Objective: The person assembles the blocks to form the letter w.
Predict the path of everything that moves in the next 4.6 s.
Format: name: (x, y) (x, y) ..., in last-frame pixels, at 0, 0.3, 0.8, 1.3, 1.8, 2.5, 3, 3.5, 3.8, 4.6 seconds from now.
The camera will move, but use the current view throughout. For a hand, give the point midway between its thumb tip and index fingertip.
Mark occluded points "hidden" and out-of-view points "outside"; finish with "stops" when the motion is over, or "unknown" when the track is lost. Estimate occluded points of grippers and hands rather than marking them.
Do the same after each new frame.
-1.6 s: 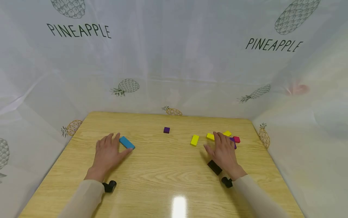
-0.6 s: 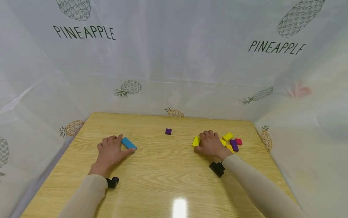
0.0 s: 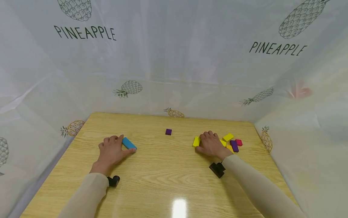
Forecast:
blue rectangular block: (129, 144) (129, 145) (135, 145) (152, 156) (156, 156) stops
short yellow block: (196, 141) (196, 142) (196, 142) (196, 142) (196, 141) (197, 142) (196, 141) (193, 138) (176, 135) (151, 140)
left hand: (127, 143) (127, 146) (134, 148) (152, 157) (155, 158) (155, 160) (155, 165) stops
right hand: (201, 145) (201, 146) (201, 145) (201, 145) (201, 145) (201, 145) (201, 144) (197, 141) (179, 138) (153, 142)

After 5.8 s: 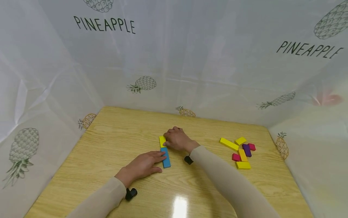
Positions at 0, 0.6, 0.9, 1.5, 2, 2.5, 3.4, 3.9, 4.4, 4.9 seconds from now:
right hand: (163, 141) (163, 141) (163, 141) (163, 141) (165, 140) (174, 138) (182, 134) stops

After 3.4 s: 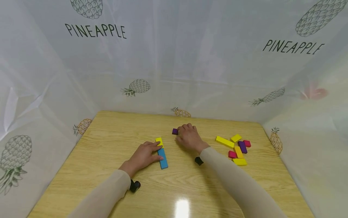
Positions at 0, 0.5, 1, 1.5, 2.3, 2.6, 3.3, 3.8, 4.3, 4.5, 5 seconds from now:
small purple square block: (175, 131) (175, 132) (175, 133) (177, 133) (180, 137) (179, 142) (176, 161) (175, 167) (173, 169) stops
right hand: (178, 134) (177, 133) (178, 134) (179, 134) (183, 138) (183, 144) (179, 162) (177, 169) (175, 172) stops

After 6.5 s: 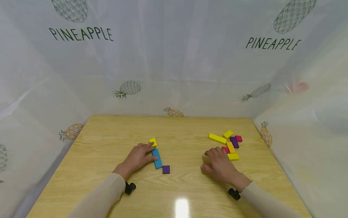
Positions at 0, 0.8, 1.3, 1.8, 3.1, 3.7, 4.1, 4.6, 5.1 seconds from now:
dark brown rectangular block: hidden (217, 168) (207, 169) (206, 169) (182, 156) (175, 158) (174, 159) stops
right hand: (205, 163) (222, 176) (211, 173) (210, 172) (185, 159) (178, 161) stops

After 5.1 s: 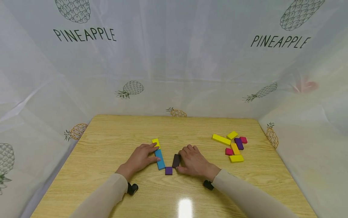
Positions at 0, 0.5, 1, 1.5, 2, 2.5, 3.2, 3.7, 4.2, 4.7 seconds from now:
yellow rectangular block: (237, 159) (237, 159) (237, 159) (237, 159) (236, 158) (236, 158) (209, 158) (207, 157) (187, 144) (179, 143)
right hand: (179, 164) (180, 163) (204, 154) (232, 159) (239, 163) (241, 166) (212, 161) (210, 161) (190, 147) (181, 146)

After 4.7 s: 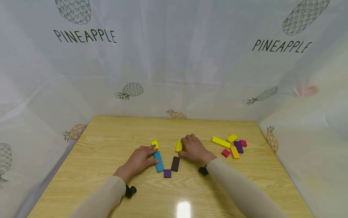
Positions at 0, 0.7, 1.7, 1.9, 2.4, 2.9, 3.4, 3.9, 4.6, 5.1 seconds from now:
yellow rectangular block: (179, 146) (178, 149) (177, 150) (177, 151) (177, 150) (177, 150) (178, 154) stops
right hand: (181, 148) (181, 149) (180, 150) (180, 151) (179, 151) (179, 151) (182, 154) (182, 155) (187, 151) (199, 152)

